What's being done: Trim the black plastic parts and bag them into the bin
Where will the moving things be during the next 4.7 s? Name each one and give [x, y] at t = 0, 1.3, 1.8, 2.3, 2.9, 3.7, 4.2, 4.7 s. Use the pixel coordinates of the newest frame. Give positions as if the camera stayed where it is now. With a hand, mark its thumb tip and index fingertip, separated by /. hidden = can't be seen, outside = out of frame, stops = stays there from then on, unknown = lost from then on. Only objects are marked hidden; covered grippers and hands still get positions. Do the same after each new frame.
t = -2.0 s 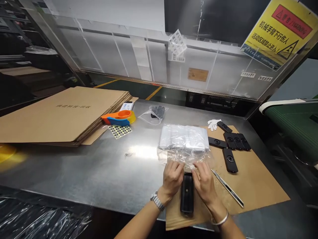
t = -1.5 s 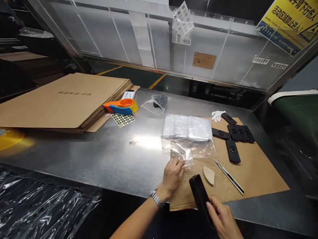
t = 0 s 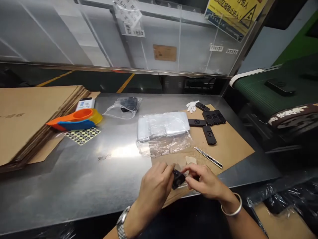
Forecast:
black plastic housing: [178, 178] [275, 210] hidden hidden hidden hidden hidden hidden
small clear plastic bag: [178, 179] [275, 210] hidden hidden hidden hidden hidden hidden
black plastic housing: [280, 87] [280, 87] [280, 87] [202, 126] [166, 182] [168, 196] [156, 187] [166, 203]
beige wedge sponge: [191, 161] [191, 161] [191, 161] [191, 161] [188, 165] [171, 183] [173, 193] [165, 181]
right hand: [188, 173]/[183, 169] [283, 211]/[292, 217] [295, 97]/[301, 92] [210, 134]/[211, 122] [189, 171]/[185, 159] [175, 194]/[165, 176] [176, 198]/[170, 183] [173, 187]/[159, 178]

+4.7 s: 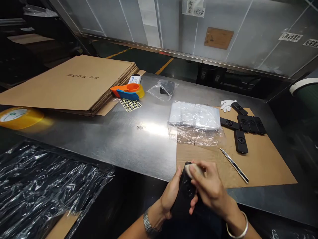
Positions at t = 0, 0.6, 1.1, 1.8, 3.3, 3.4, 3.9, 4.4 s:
black plastic housing: [185, 191] [186, 181] [182, 177] [181, 175] [184, 201] [184, 201] [178, 187] [171, 167]
beige wedge sponge: [193, 171] [190, 173] [176, 200] [210, 156] stops
silver utility knife: [235, 166] [235, 166] [235, 166] [235, 166] [208, 179] [208, 180] [212, 179] [186, 202]
left hand: [181, 166]/[202, 180] [178, 159]/[193, 160] [179, 157]/[186, 165] [188, 168]/[185, 160] [185, 173]/[196, 202] [185, 173]/[196, 202] [174, 160]/[192, 163] [157, 151]/[173, 146]
right hand: [198, 180]/[190, 167] [189, 185]/[183, 169] [181, 208]/[175, 194] [212, 157]/[213, 149] [197, 183]/[196, 187] [197, 184]/[195, 184] [210, 171]/[199, 172] [184, 205]/[187, 220]

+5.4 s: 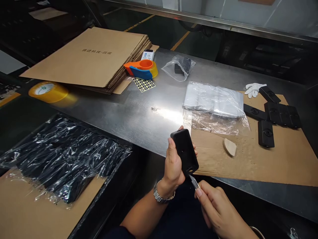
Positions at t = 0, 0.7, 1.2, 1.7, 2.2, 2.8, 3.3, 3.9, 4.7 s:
black plastic housing: [184, 151] [171, 153] [168, 155] [170, 155] [176, 150] [179, 151] [180, 152] [184, 153] [195, 159]
silver utility knife: [199, 189] [196, 184] [192, 185] [193, 183] [210, 171] [208, 177] [211, 177] [210, 177] [221, 181]
left hand: [170, 137]/[181, 128] [146, 149]/[160, 131] [143, 154]/[154, 133] [146, 154]/[155, 133] [157, 140]/[169, 129] [161, 139]/[173, 128] [164, 138]/[175, 129] [172, 136]/[183, 131] [189, 140]/[205, 153]
right hand: [196, 189]/[199, 204] [200, 193]/[196, 174] [200, 194]/[193, 176] [205, 194]/[195, 175] [217, 176]/[207, 161] [211, 183]/[205, 168] [212, 181]/[205, 167] [213, 181]/[208, 174] [208, 181]/[208, 186]

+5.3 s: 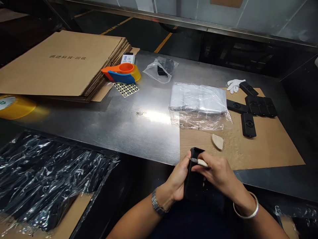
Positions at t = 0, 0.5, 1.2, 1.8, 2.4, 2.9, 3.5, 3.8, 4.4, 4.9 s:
black plastic housing: [193, 174] [198, 182] [196, 174] [189, 165] [205, 154] [193, 163] [196, 170] [196, 171] [197, 175] [197, 174]
left hand: [190, 151]/[203, 166] [194, 156]/[209, 176] [191, 153]/[200, 155] [181, 147]/[198, 160] [182, 148]/[197, 148] [189, 154]/[185, 143] [194, 160]/[191, 147] [194, 162]/[191, 148] [196, 164]/[193, 150] [197, 165]/[195, 152]
right hand: [193, 168]/[197, 165] [202, 158]/[210, 168] [202, 154]/[199, 156] [200, 180]/[197, 157] [220, 157]/[219, 153] [220, 172]/[211, 160] [208, 169]/[201, 162] [208, 168]/[202, 160] [208, 170]/[202, 157] [208, 166]/[202, 157]

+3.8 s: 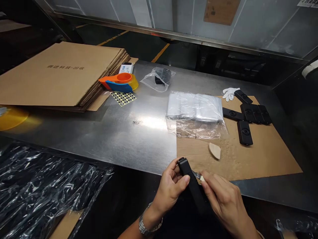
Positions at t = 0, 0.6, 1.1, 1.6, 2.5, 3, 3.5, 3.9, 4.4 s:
black plastic housing: [193, 185] [194, 189] [194, 189] [194, 189] [193, 173] [192, 158] [198, 157] stops
silver utility knife: [203, 179] [204, 178] [204, 175] [206, 183] [224, 158] [252, 157] stops
left hand: [190, 176]/[188, 160] [192, 178]/[190, 162] [193, 179]/[192, 164] [193, 178]/[191, 162] [185, 164]/[182, 157] [192, 168]/[191, 172] [198, 166]/[199, 168] [197, 131]/[203, 125] [204, 116]/[206, 115]
right hand: [204, 181]/[198, 173] [205, 184]/[199, 170] [206, 178]/[199, 169] [208, 188]/[200, 173] [223, 163]/[221, 157] [220, 147]/[218, 146] [205, 124]/[201, 120] [199, 122]/[200, 119] [207, 118]/[203, 116]

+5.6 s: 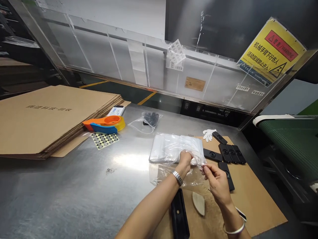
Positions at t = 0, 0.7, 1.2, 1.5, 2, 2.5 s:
black plastic housing: [179, 215] [179, 215] [179, 215] [180, 216] outside outside
small clear plastic bag: [199, 163] [186, 189] [176, 206] [164, 207] [167, 206] [162, 219]
right hand: [204, 167]/[200, 168] [192, 189]/[191, 194] [184, 203]/[180, 200] [191, 231]/[192, 237] outside outside

